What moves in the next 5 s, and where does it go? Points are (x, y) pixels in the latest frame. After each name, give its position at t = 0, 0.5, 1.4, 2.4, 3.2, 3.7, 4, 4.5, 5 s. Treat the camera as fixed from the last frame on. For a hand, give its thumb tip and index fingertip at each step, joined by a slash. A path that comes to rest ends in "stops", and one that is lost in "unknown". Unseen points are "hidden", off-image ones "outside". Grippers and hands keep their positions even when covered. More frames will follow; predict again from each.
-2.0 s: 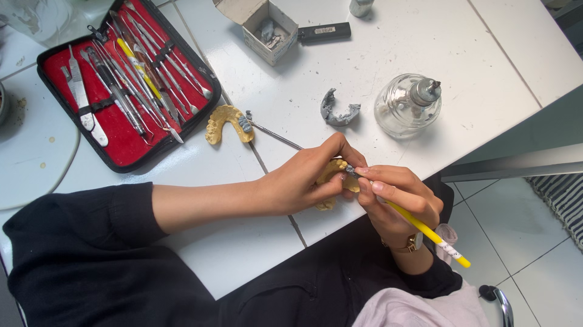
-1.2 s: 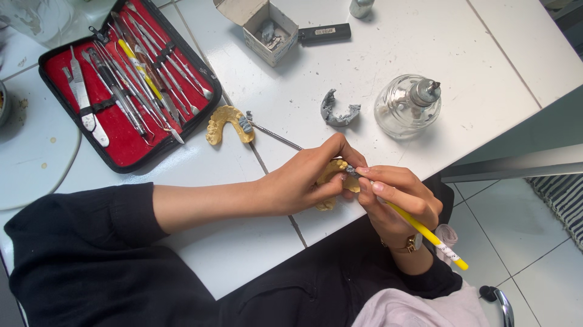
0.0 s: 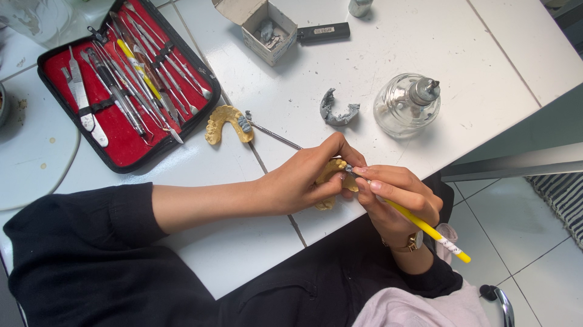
yellow-handled craft knife: (412, 217) (409, 220) (408, 224) (304, 132) stops
double-ended metal wax carver: (290, 144) (290, 144) (290, 144) (290, 144) (269, 125) (272, 130) (303, 139) (407, 162) (415, 191)
yellow full-palate dental cast with blue wax: (332, 182) (324, 191) (320, 200) (178, 218) (95, 202) (128, 215) (164, 212) (210, 188) (219, 178)
left hand: (346, 179)/(354, 164) (337, 187)/(346, 173) (334, 198)/(344, 183) (185, 238)/(205, 198) (98, 230)/(121, 196) (133, 252)/(189, 171) (142, 292)/(194, 205) (196, 242)/(238, 178) (203, 226)/(245, 170)
right hand: (356, 183)/(381, 180) (350, 189)/(371, 189) (345, 201)/(366, 202) (257, 149)/(262, 117) (186, 174)/(170, 154) (216, 183)/(214, 156) (261, 159)/(273, 150) (338, 170)/(358, 174) (325, 176)/(339, 159)

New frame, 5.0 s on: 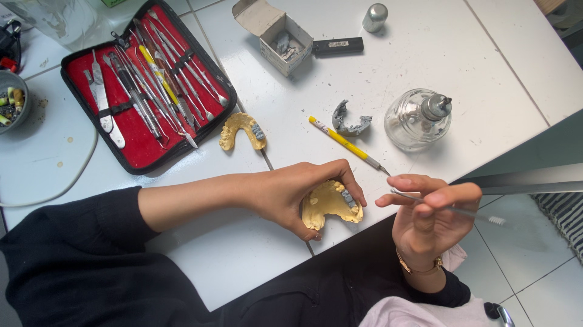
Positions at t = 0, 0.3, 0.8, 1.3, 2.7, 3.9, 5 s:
double-ended metal wax carver: (446, 207) (423, 238) (425, 231) (429, 229) (421, 229) stops
yellow full-palate dental cast with blue wax: (330, 202) (335, 188) stops
left hand: (314, 241)/(356, 197) (323, 225)/(360, 179) stops
right hand: (428, 206)/(434, 191) (367, 195)/(398, 195) (369, 189)/(397, 189) (371, 187)/(397, 188) (367, 188)/(393, 187) (362, 193)/(384, 193) (364, 192)/(389, 192)

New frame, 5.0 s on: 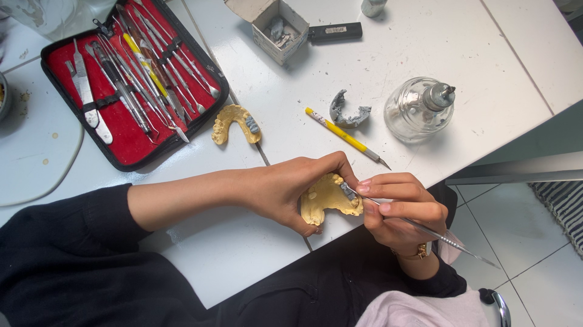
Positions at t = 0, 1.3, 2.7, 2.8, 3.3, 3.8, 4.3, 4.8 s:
double-ended metal wax carver: (421, 227) (410, 240) (407, 236) (406, 235) (412, 237) (411, 237) (414, 238) (435, 222)
left hand: (314, 233)/(353, 185) (321, 239)/(354, 184) (327, 246)/(353, 182) (327, 247)/(354, 181) (325, 246)/(354, 182) (321, 243)/(353, 183) stops
right hand: (362, 198)/(390, 199) (356, 199)/(383, 207) (356, 199)/(384, 206) (356, 197)/(381, 206) (360, 196)/(389, 205) (358, 197)/(386, 206) (363, 198)/(390, 208) (392, 199)/(422, 190)

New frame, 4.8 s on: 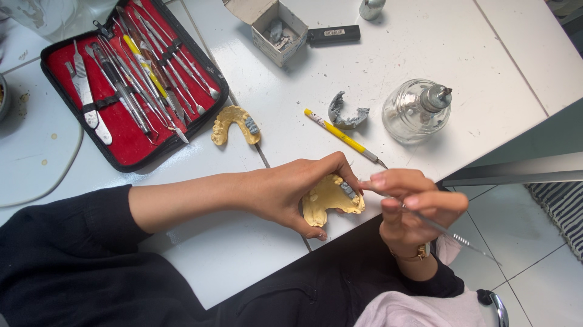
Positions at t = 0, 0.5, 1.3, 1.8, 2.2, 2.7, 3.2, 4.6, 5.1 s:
double-ended metal wax carver: (430, 222) (424, 180) (386, 180) (345, 164) (346, 162) (347, 164) (381, 163) (366, 247) (359, 259)
yellow full-palate dental cast with blue wax: (331, 197) (326, 203) (320, 207) (323, 208) (322, 209) (325, 209) (325, 207) (283, 223) (277, 225)
left hand: (319, 240)/(351, 185) (343, 195)/(347, 192) (341, 183)/(339, 191) (337, 191)/(336, 187) (336, 196)/(338, 191) (329, 204)/(338, 186) (330, 203)/(341, 192) (317, 192)/(312, 216) (301, 204)/(302, 215)
right hand: (388, 199)/(418, 191) (403, 186)/(410, 143) (381, 177)/(392, 173) (356, 180)/(358, 169) (363, 168)/(376, 151) (365, 182)/(375, 173) (409, 170)/(423, 169) (355, 245)/(374, 232) (330, 238)/(348, 236)

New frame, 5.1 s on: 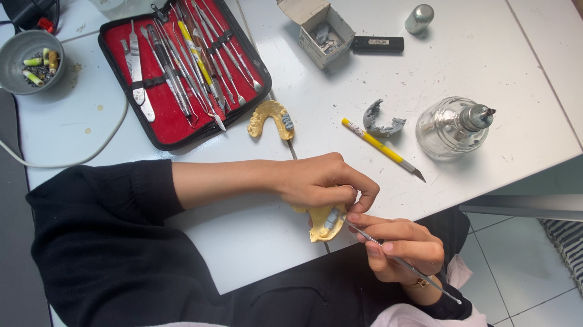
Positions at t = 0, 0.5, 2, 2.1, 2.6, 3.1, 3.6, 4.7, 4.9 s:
double-ended metal wax carver: (401, 261) (390, 261) (406, 269) (409, 270) (407, 274) (486, 222) (505, 175) (530, 173) (518, 175)
yellow full-palate dental cast with blue wax: (322, 216) (316, 217) (323, 223) (325, 223) (321, 223) (315, 225) (316, 225) (338, 221) (334, 223)
left hand: (349, 199)/(346, 210) (346, 197)/(342, 209) (350, 205)/(347, 215) (352, 205)/(349, 215) (350, 207)/(350, 217) (349, 209)/(346, 222) (356, 210)/(351, 221) (379, 207)/(368, 216) (375, 211)/(367, 218)
right hand: (370, 237)/(393, 236) (360, 237)/(383, 238) (371, 244)/(389, 244) (372, 245)/(392, 244) (370, 245)/(389, 246) (477, 201)/(503, 199) (499, 166)/(520, 172) (534, 171)/(545, 188) (520, 169)/(534, 186)

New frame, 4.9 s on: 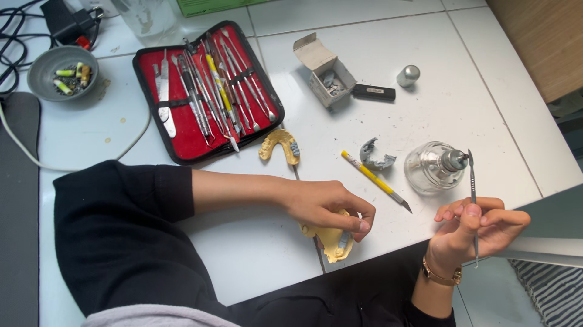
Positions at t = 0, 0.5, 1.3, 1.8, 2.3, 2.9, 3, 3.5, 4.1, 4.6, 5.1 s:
double-ended metal wax carver: (474, 208) (475, 202) (494, 209) (482, 218) (493, 225) (498, 227) (499, 227) (496, 227) (491, 224) stops
yellow full-palate dental cast with blue wax: (329, 238) (328, 233) (364, 239) (353, 254) (362, 260) (361, 261) (362, 261) (361, 261) stops
left hand: (364, 228)/(355, 236) (362, 223)/(356, 231) (400, 227)/(383, 238) (391, 245)/(375, 251) (396, 252)/(381, 257) (396, 252)/(380, 256) (398, 253)/(380, 258) (398, 254)/(381, 256) stops
right hand: (474, 204)/(486, 218) (472, 198)/(482, 214) (494, 208)/(508, 219) (471, 214)/(487, 227) (492, 225)/(503, 237) (512, 230)/(513, 229) (503, 229)/(511, 232) (496, 224)/(510, 236) (493, 221)/(505, 234) (492, 218)/(504, 230) (488, 216)/(502, 229)

